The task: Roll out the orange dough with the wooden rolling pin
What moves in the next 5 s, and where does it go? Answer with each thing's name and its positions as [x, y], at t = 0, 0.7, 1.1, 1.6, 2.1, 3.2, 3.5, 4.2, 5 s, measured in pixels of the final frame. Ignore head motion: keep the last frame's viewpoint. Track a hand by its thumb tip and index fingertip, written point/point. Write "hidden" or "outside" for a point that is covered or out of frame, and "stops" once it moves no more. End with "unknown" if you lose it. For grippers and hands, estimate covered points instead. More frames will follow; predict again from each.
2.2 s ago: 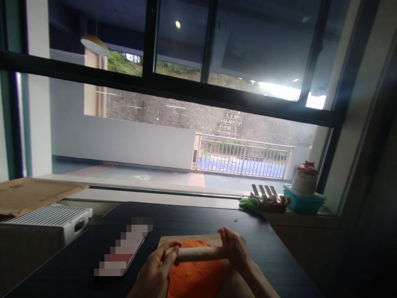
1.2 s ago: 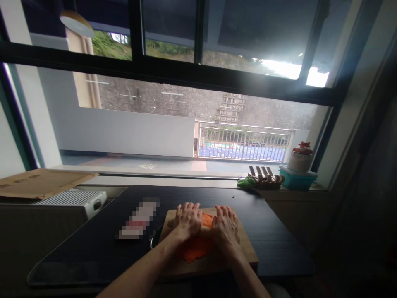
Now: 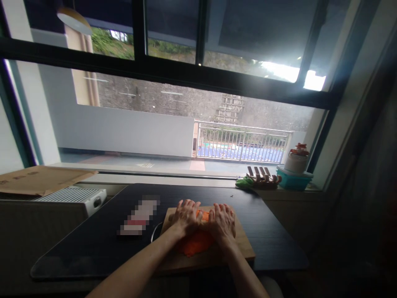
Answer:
wooden rolling pin: [204, 227] [205, 216] [203, 226] [204, 213] [203, 222] [204, 217] [202, 221] [204, 212] [202, 217]
left hand: [200, 211]/[201, 204] [203, 196]/[199, 195] [199, 210]/[197, 204] [204, 194]/[200, 191] [200, 207]/[197, 202] [202, 204]/[196, 198] [199, 208]/[196, 204] [203, 197]/[198, 194] [200, 204]/[197, 203]
right hand: [213, 211]/[214, 206] [215, 199]/[216, 197] [213, 211]/[214, 208] [216, 197]/[216, 196] [212, 209]/[213, 207] [212, 205]/[213, 206] [210, 211]/[211, 211] [213, 198]/[214, 201] [211, 204]/[211, 207]

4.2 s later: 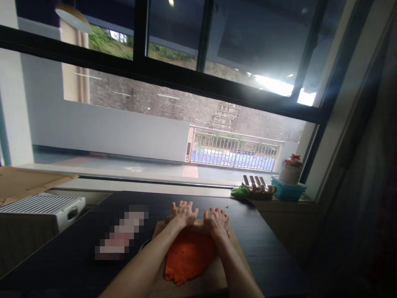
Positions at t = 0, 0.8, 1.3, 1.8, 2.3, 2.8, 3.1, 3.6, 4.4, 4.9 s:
wooden rolling pin: [198, 227] [196, 233] [198, 226] [195, 235] [197, 226] [197, 227] [195, 235] [197, 228] [197, 230] [193, 233]
left hand: [197, 209]/[192, 206] [194, 218]/[191, 216] [197, 208]/[192, 205] [193, 220]/[188, 219] [196, 210]/[191, 208] [196, 211]/[191, 209] [193, 220]/[188, 219] [195, 214]/[190, 213] [194, 216]/[190, 213] [186, 205]/[184, 198]
right hand: [208, 211]/[209, 214] [205, 218]/[206, 221] [208, 210]/[209, 213] [205, 223]/[204, 228] [207, 214]/[208, 215] [206, 214]/[208, 216] [204, 226]/[204, 225] [206, 218]/[206, 218] [204, 221]/[206, 219] [207, 209]/[206, 207]

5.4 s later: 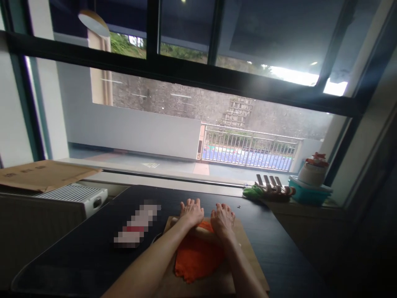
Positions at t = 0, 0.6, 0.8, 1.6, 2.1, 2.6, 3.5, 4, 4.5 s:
wooden rolling pin: [204, 234] [203, 244] [204, 239] [202, 242] [204, 234] [204, 235] [206, 230] [203, 235] [203, 234]
left hand: [202, 207]/[199, 201] [199, 215]/[195, 210] [201, 209]/[197, 205] [199, 215]/[193, 208] [200, 205]/[196, 201] [201, 206]/[196, 201] [202, 201]/[199, 197] [201, 212]/[195, 204] [200, 209]/[196, 202]
right hand: [216, 211]/[216, 207] [212, 221]/[211, 216] [214, 215]/[213, 211] [209, 223]/[209, 219] [210, 215]/[212, 211] [211, 215]/[213, 212] [213, 209]/[214, 206] [209, 220]/[210, 218] [209, 220]/[210, 217]

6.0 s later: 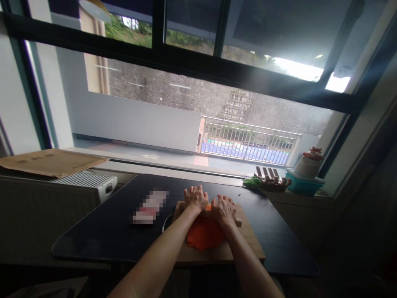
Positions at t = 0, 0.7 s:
left hand: [205, 193]/[202, 188] [205, 201]/[200, 195]
right hand: [215, 200]/[217, 200] [214, 207]/[215, 208]

